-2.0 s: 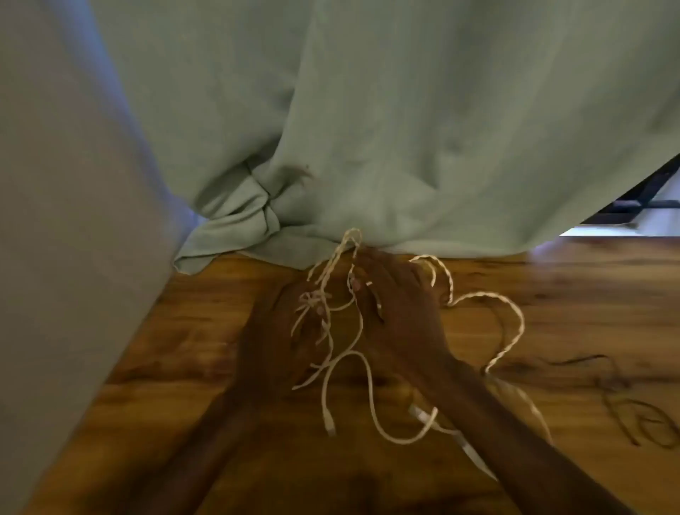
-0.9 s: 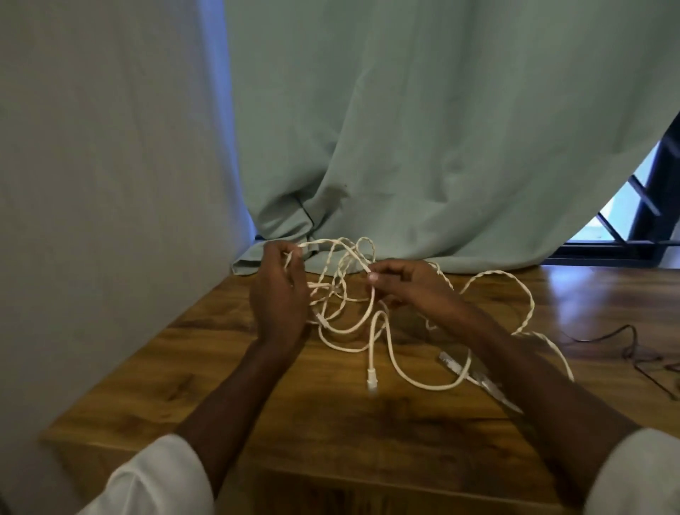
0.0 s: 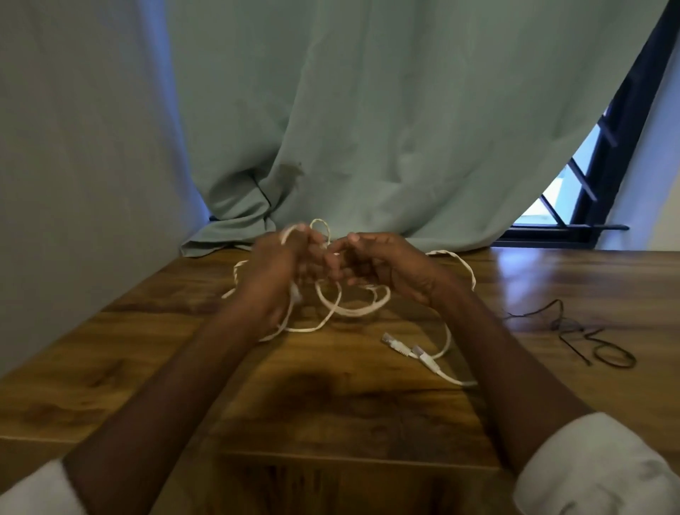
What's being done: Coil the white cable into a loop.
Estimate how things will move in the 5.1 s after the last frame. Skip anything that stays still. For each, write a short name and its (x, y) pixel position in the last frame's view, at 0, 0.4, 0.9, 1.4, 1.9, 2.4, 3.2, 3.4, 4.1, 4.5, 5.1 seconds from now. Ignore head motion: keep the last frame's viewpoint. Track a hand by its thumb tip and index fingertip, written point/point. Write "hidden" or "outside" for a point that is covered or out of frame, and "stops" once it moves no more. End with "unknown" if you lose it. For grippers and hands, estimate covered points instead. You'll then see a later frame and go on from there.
smooth white cable: (331, 297) (302, 247) (299, 247) (298, 250) (312, 240) (293, 233) (309, 235) (306, 236) (303, 230) (272, 229) (304, 235)
left hand: (303, 229)/(322, 246) (271, 180)/(284, 172) (258, 174)/(274, 204) (290, 196)/(304, 228) (320, 211)/(314, 235) (262, 184)/(280, 183) (314, 203)/(311, 239) (299, 195)/(301, 220) (279, 190)/(283, 202) (243, 185)/(261, 193) (286, 204)/(274, 222)
right hand: (349, 240)/(333, 253) (360, 235)/(349, 232) (366, 264)/(361, 247) (324, 209)/(317, 221) (372, 188)/(365, 194) (305, 253)/(306, 252) (333, 215)/(331, 213) (332, 220)/(325, 210) (313, 235)/(311, 240) (291, 263)/(289, 263) (344, 230)/(347, 234)

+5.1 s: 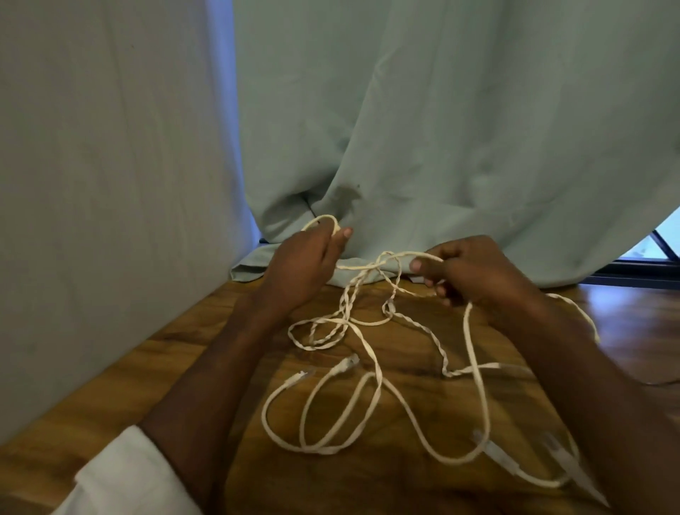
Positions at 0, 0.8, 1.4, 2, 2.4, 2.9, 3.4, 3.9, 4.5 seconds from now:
smooth white cable: (367, 267) (380, 291) (361, 277) (360, 301) (361, 240) (392, 254) (388, 257) (409, 254) (396, 262)
left hand: (349, 231)/(333, 251) (394, 321)/(372, 320) (379, 301)/(371, 291) (361, 314)/(347, 316) (350, 235)/(341, 265) (386, 223)/(390, 248) (389, 219)/(382, 258) (402, 227)/(389, 265) (383, 232)/(388, 255)
right hand: (414, 263)/(417, 267) (403, 274)/(404, 239) (383, 289)/(372, 284) (485, 273)/(483, 272) (493, 259)/(511, 242) (412, 229)/(392, 220) (400, 249)/(394, 236) (405, 263)/(395, 257) (424, 242)/(417, 236)

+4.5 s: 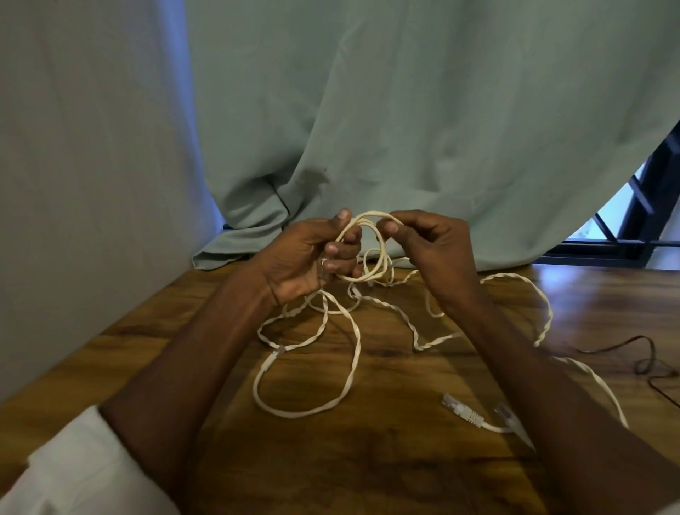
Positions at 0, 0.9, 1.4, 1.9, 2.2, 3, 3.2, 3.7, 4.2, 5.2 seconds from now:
smooth white cable: (363, 246) (252, 210) (329, 217) (365, 242) (360, 231) (328, 211) (340, 213) (304, 194) (345, 220) (350, 228)
left hand: (350, 216)/(355, 240) (227, 181)/(236, 187) (321, 201)/(318, 237) (349, 203)/(341, 240) (335, 199)/(338, 229) (302, 191)/(299, 206) (315, 189)/(320, 207) (275, 173)/(284, 190) (322, 192)/(340, 226) (337, 197)/(339, 242)
right hand: (390, 226)/(384, 220) (337, 283)/(334, 276) (368, 206)/(369, 204) (396, 227)/(388, 214) (384, 216)/(381, 206) (392, 223)/(381, 232) (413, 220)/(413, 201) (360, 279)/(357, 282) (402, 232)/(395, 218) (371, 201)/(352, 228)

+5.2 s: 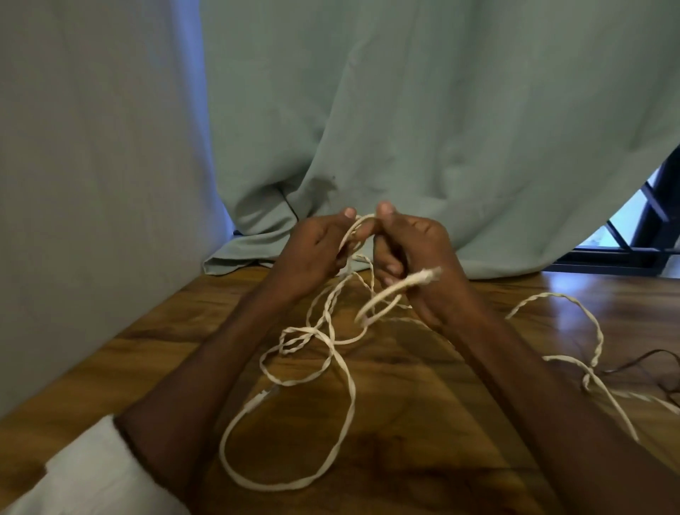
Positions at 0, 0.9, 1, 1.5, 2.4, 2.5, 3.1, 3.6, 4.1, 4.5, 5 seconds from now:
smooth white cable: (359, 236) (380, 256) (370, 251) (331, 247) (368, 260) (375, 261) (375, 249) (368, 252) (390, 267) (384, 259) (369, 251)
left hand: (347, 205)/(348, 249) (366, 217)/(356, 253) (357, 216)/(348, 247) (315, 214)/(314, 235) (371, 217)/(373, 264) (379, 219)/(381, 267) (359, 212)/(366, 240) (356, 218)/(354, 230) (380, 235)/(391, 262) (372, 221)/(372, 251) (354, 214)/(356, 246)
right hand: (380, 210)/(361, 236) (375, 257)/(365, 248) (370, 257)/(363, 245) (367, 256)/(356, 249) (391, 222)/(392, 234) (400, 216)/(395, 228) (381, 236)/(370, 223) (390, 228)/(373, 219) (413, 233)/(396, 231) (409, 228)/(391, 226) (397, 234)/(378, 228)

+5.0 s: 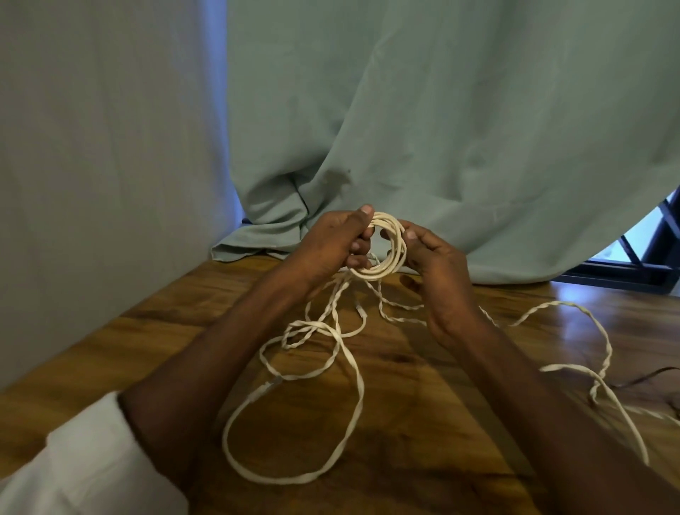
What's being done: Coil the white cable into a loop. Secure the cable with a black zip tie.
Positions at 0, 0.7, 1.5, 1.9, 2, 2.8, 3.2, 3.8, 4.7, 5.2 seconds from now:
smooth white cable: (382, 246) (382, 256) (394, 223) (654, 346) outside (577, 326) (552, 329) (377, 251) (403, 249) (396, 254)
black zip tie: hidden hidden outside outside outside outside outside (435, 243) (391, 268) (388, 265)
left hand: (370, 207)/(370, 240) (388, 221)/(397, 258) (387, 187)/(389, 211) (621, 298)/(652, 344) (656, 322)/(676, 370) (569, 291)/(578, 328) (536, 286)/(547, 322) (357, 220)/(374, 245) (388, 234)/(411, 258) (381, 231)/(389, 262)
right hand: (412, 231)/(392, 224) (405, 249)/(389, 230) (466, 213)/(452, 210) outside outside outside outside (425, 254)/(431, 260) (386, 260)/(387, 264) (389, 263)/(386, 263)

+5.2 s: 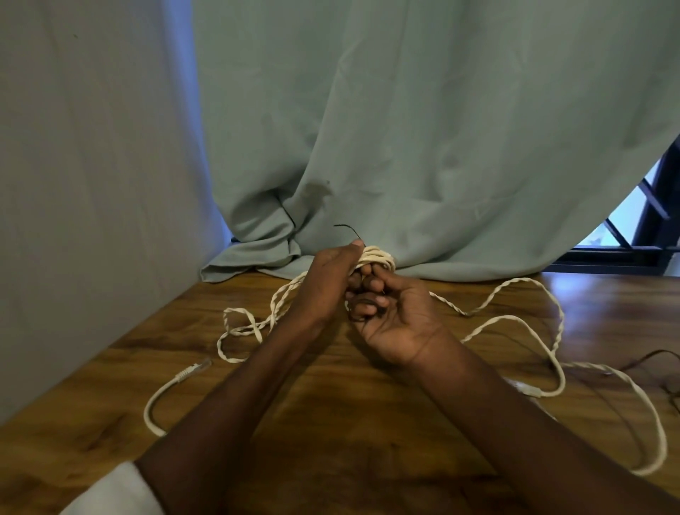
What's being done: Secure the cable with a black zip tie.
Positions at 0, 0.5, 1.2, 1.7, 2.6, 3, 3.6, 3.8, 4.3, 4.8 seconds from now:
smooth white cable: (374, 261) (369, 262) (381, 271) (376, 266) (301, 254) (304, 258) (323, 261) (329, 264) (341, 270) (345, 272)
black zip tie: (363, 274) (351, 284) (369, 286) (364, 305) (323, 245) (319, 244) (338, 253) (344, 265) (353, 280) (359, 283)
left hand: (358, 239)/(367, 270) (355, 240)/(362, 267) (372, 252)/(375, 270) (369, 252)/(375, 270) (277, 231)/(276, 238) (282, 235)/(281, 241) (308, 232)/(310, 235) (317, 230)/(321, 231) (333, 237)/(342, 233) (330, 243)/(340, 233)
right hand: (367, 270)/(364, 271) (358, 273)/(349, 276) (362, 283)/(359, 286) (362, 287)/(357, 286) (362, 246)/(351, 227) (348, 253)/(340, 229) (371, 235)/(364, 228) (365, 237)/(360, 233) (358, 261)/(352, 262) (365, 263)/(357, 265)

